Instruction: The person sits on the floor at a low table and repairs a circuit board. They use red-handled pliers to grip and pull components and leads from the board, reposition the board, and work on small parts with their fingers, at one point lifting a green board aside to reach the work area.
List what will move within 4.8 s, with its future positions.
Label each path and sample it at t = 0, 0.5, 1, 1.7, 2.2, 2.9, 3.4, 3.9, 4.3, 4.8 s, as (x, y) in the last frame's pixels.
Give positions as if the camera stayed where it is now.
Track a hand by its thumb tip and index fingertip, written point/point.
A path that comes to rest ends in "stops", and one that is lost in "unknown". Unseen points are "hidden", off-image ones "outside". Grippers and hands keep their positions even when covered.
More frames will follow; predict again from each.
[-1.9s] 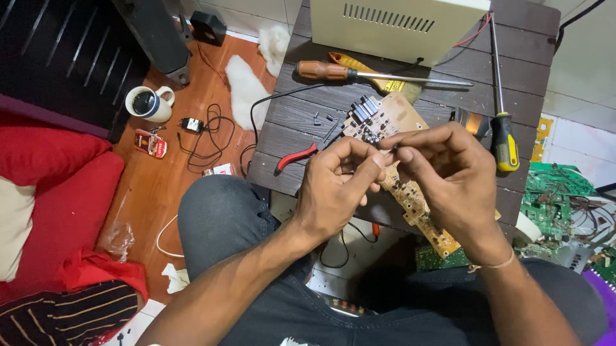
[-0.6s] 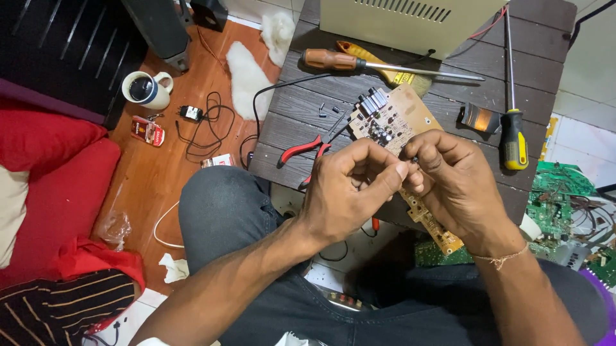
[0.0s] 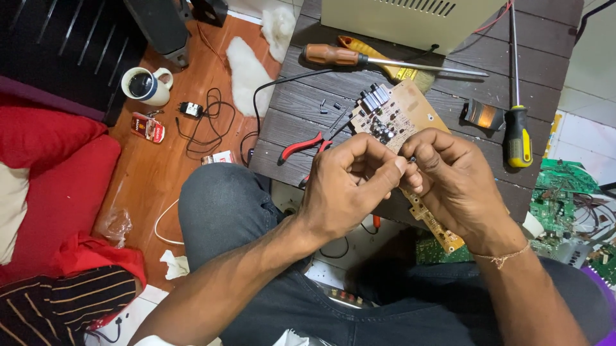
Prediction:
small black electronic component: (412, 160) (409, 160) (407, 158) (400, 157) stops
left hand: (399, 169)/(393, 174) (396, 168)/(391, 173) (396, 168)/(392, 172) (387, 169)/(384, 168) (382, 162)/(378, 164) (390, 162)/(381, 159) (390, 161)/(380, 156) (391, 162)/(381, 160) (389, 160)/(382, 161) (381, 159)/(387, 161)
right hand: (422, 150)/(410, 154) (420, 151)/(410, 151) (419, 156)/(412, 151) (407, 158)/(408, 151) (406, 153)/(405, 146) (406, 154)/(401, 145) (407, 154)/(404, 144) (408, 155)/(405, 143) (410, 154)/(405, 142) (407, 154)/(400, 144)

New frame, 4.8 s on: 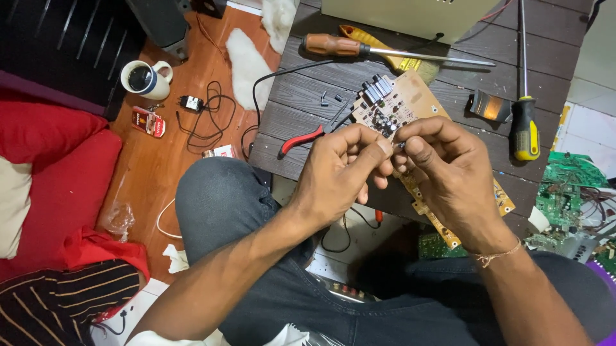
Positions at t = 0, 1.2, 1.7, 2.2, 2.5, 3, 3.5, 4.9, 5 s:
small black electronic component: (400, 146) (405, 153) (402, 160) (398, 157) (395, 155) stops
left hand: (383, 152)/(389, 154) (392, 162)/(380, 164) (397, 171)/(386, 169) (398, 170)/(382, 166) (388, 162)/(375, 163) (388, 162)/(379, 157) (389, 165)/(380, 160) (387, 161)/(382, 163) (385, 161)/(381, 163)
right hand: (410, 146)/(402, 136) (413, 149)/(404, 145) (410, 155)/(402, 153) (409, 157)/(401, 150) (403, 158)/(398, 148) (399, 158)/(398, 149) (402, 159)/(398, 151) stops

